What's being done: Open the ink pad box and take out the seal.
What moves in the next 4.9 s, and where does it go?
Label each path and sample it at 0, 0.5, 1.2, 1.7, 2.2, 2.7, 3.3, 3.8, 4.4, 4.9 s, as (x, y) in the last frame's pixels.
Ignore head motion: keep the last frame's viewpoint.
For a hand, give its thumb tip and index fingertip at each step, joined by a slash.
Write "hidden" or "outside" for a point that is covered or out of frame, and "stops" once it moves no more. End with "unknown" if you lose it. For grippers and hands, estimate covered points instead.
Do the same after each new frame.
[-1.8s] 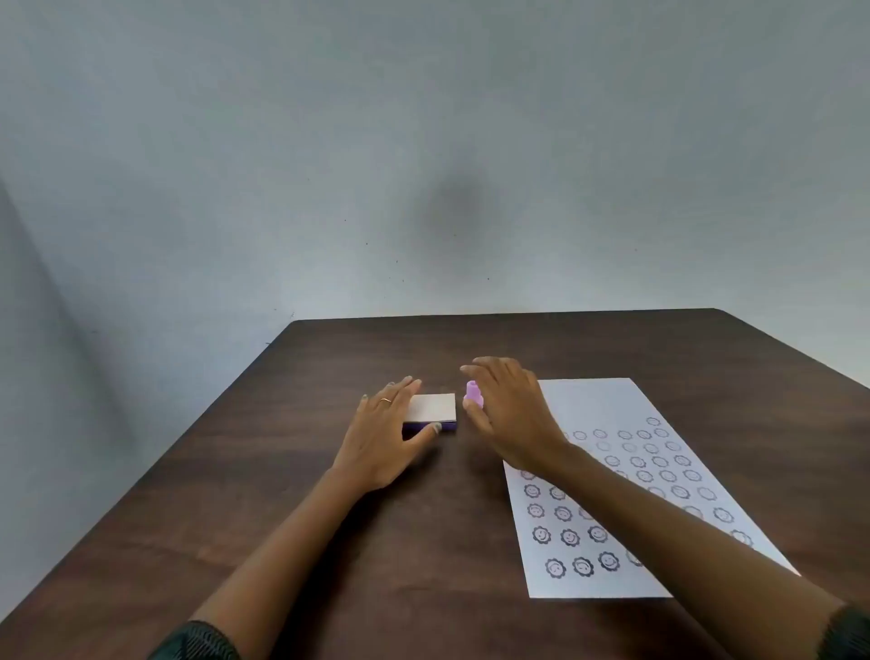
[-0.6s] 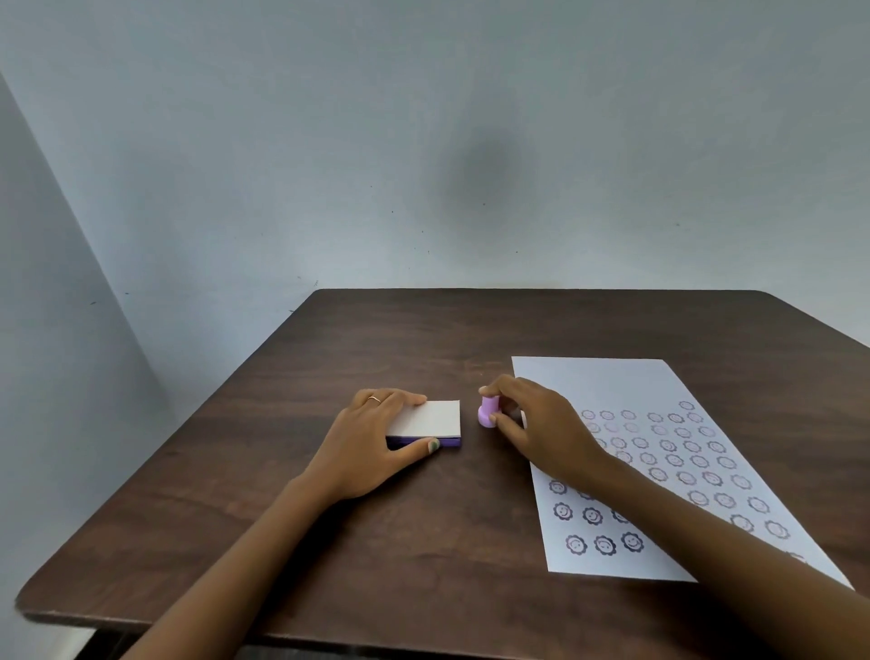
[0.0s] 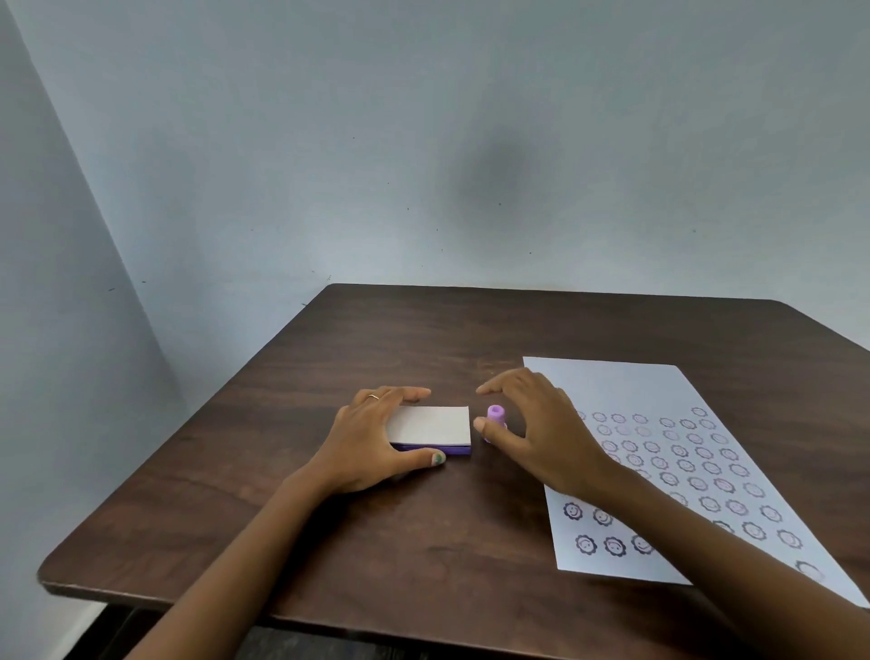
purple ink pad box with white lid: (431, 429) (426, 428) (425, 409) (432, 413) (431, 417) (430, 403) stops
small pink stamp: (496, 418) (496, 418) (496, 418) (496, 418) (496, 418) (516, 428) (557, 372) (558, 371) (569, 361) (562, 365)
round stamp cap with yellow smiley: hidden hidden hidden hidden hidden hidden (542, 378) (539, 376) (531, 392) (523, 427)
left hand: (442, 453)/(431, 389) (438, 450)/(427, 389) (439, 450)/(389, 343) (437, 451)/(426, 396) (436, 453)/(428, 398) (437, 409)/(429, 367) (548, 387)/(543, 365) (544, 384)/(539, 354) (543, 395)/(536, 378) (538, 420)/(535, 394)
right hand: (475, 414)/(478, 389) (449, 428)/(444, 406) (459, 362)/(452, 363) (468, 375)/(466, 375) (472, 372)/(470, 378) (504, 434)/(503, 424) (561, 368)/(545, 371) (557, 370)/(543, 363) (569, 357)/(560, 347) (565, 362)/(561, 348)

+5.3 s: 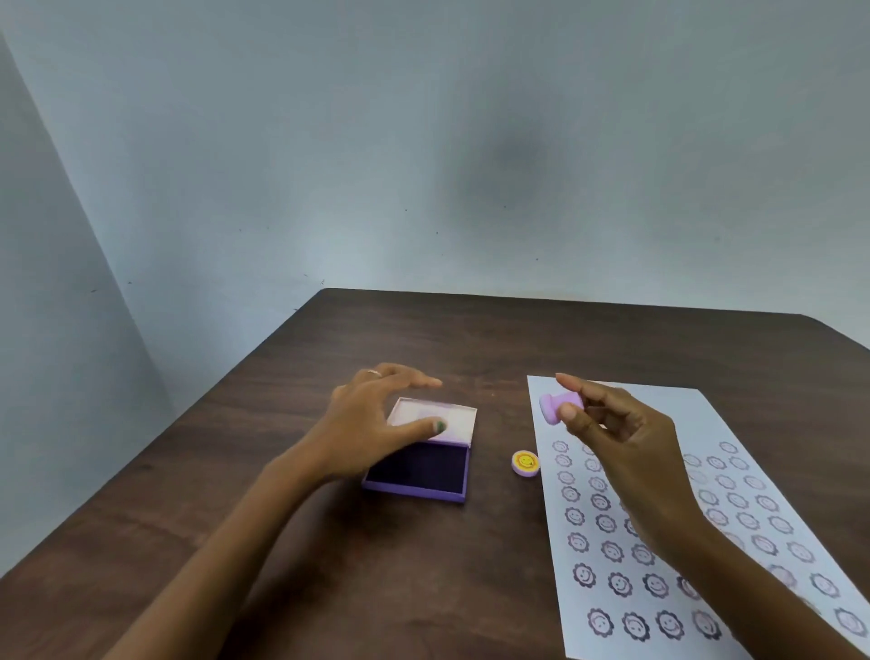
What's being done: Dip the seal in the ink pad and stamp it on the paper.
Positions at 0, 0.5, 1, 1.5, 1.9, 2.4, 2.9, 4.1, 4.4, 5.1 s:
purple ink pad box with white lid: (426, 450) (426, 450) (379, 460) (384, 457) (382, 460) (396, 450) (388, 455) (424, 450) stops
small pink stamp: (559, 407) (451, 433) (383, 455) (381, 459) (382, 459) (380, 463) (382, 461) (570, 382) (680, 384) (703, 427)
left hand: (445, 423)/(445, 382) (380, 443)/(389, 408) (371, 484)/(388, 413) (373, 483)/(390, 414) (373, 484)/(390, 416) (372, 485)/(390, 420) (373, 484)/(390, 416) (421, 404)/(425, 381) (664, 490)/(629, 418) (701, 512)/(643, 420)
right hand: (562, 404)/(558, 372) (448, 439)/(449, 411) (379, 456)/(378, 441) (382, 455)/(372, 442) (383, 452)/(375, 441) (386, 461)/(376, 455) (384, 458)/(377, 449) (577, 383)/(583, 367) (695, 386)/(697, 374) (704, 427)/(704, 408)

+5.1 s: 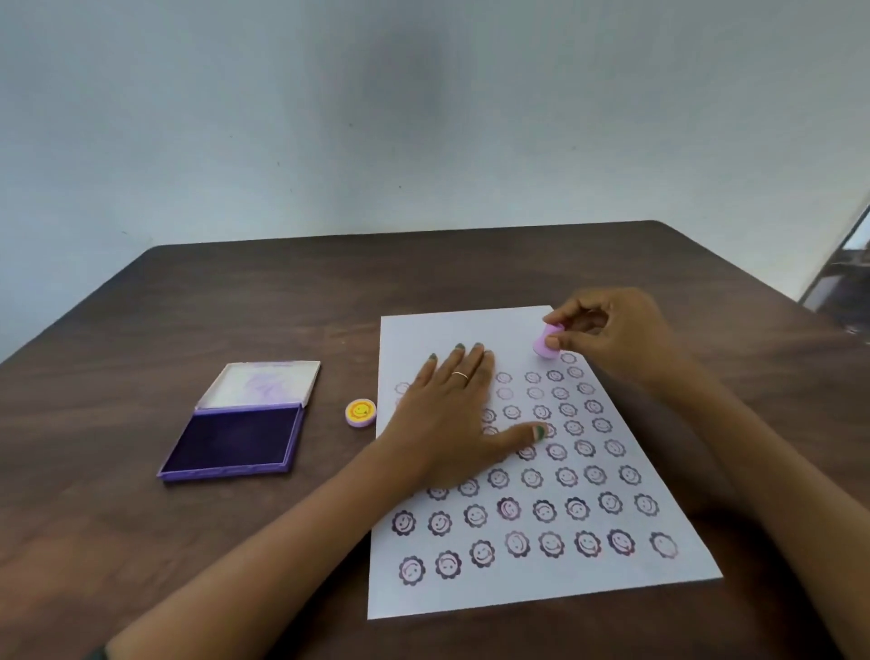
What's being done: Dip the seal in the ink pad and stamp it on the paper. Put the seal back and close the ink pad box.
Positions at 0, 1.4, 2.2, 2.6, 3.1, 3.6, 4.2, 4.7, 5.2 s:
small pink stamp: (548, 342) (549, 354) (548, 354) (547, 353) (546, 353) (549, 352) (582, 311) (581, 314) (571, 316)
round stamp cap with yellow smiley: (360, 412) (360, 412) (360, 412) (360, 412) (360, 412) (360, 412) (360, 412) (352, 406) (344, 400)
left hand: (537, 427)/(492, 345) (538, 428)/(493, 343) (538, 429)/(492, 340) (536, 428)/(493, 342) (537, 430)/(492, 343) (534, 430)/(492, 344) (518, 395)/(490, 336) (374, 424)/(382, 389) (371, 395)/(383, 375)
right hand: (546, 342)/(545, 323) (544, 354)/(543, 339) (542, 355)/(541, 338) (543, 354)/(541, 336) (539, 361)/(541, 337) (540, 358)/(543, 338) (585, 311)/(593, 300) (586, 311)/(593, 299) (575, 314)/(583, 301)

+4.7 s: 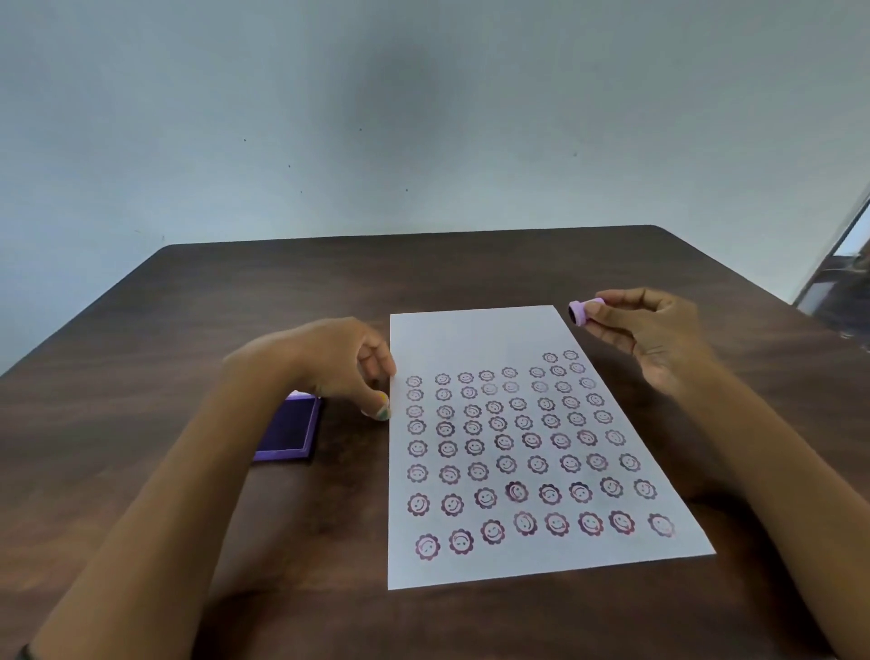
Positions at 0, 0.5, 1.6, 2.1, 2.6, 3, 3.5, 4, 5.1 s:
purple ink pad box with white lid: (290, 426) (290, 426) (290, 426) (290, 426) (290, 426) (290, 426) (290, 426) (290, 426) (274, 399)
small pink stamp: (585, 312) (573, 313) (438, 293) (443, 295) (447, 304) (432, 319) (374, 349) (346, 352) (348, 353)
round stamp cap with yellow smiley: (365, 397) (356, 391) (417, 300) (423, 302) (427, 310) hidden hidden hidden hidden
left hand: (389, 414)/(396, 380) (385, 386)/(397, 368) (418, 290)/(415, 275) (421, 294)/(420, 282) (430, 294)/(425, 285) (382, 294)/(388, 282) (244, 418)/(226, 339) (248, 461)/(241, 354) (248, 454)/(225, 339)
right hand: (589, 309)/(595, 297) (579, 311)/(586, 299) (449, 291)/(458, 276) (445, 296)/(458, 281) (447, 302)/(460, 288) (424, 313)/(451, 289) (371, 345)/(378, 328) (338, 347)/(348, 322) (277, 331)/(277, 335)

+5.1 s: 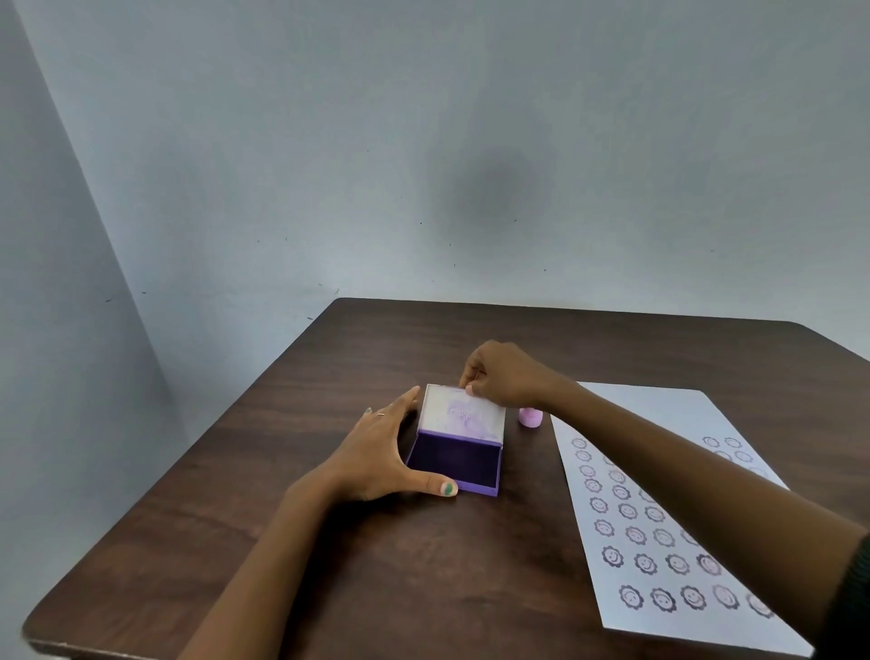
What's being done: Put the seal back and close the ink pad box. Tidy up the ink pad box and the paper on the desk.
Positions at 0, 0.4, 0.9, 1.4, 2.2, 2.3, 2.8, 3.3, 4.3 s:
purple ink pad box with white lid: (459, 440) (456, 444) (433, 452) (434, 457) (456, 439) (457, 434) (470, 391) (480, 406) (480, 406)
left hand: (457, 483)/(422, 384) (457, 482)/(437, 409) (449, 490)/(440, 422) (448, 490)/(444, 428) (474, 462)/(484, 415) (465, 452)/(483, 409) (460, 410)/(477, 380) (462, 410)/(476, 378) (471, 420)/(477, 380)
right hand: (467, 383)/(462, 386) (457, 396)/(452, 394) (459, 471)/(443, 454) (455, 471)/(444, 459) (494, 462)/(472, 468) (491, 450)/(475, 457) (479, 380)/(473, 411) (580, 417)/(591, 385) (575, 425)/(588, 389)

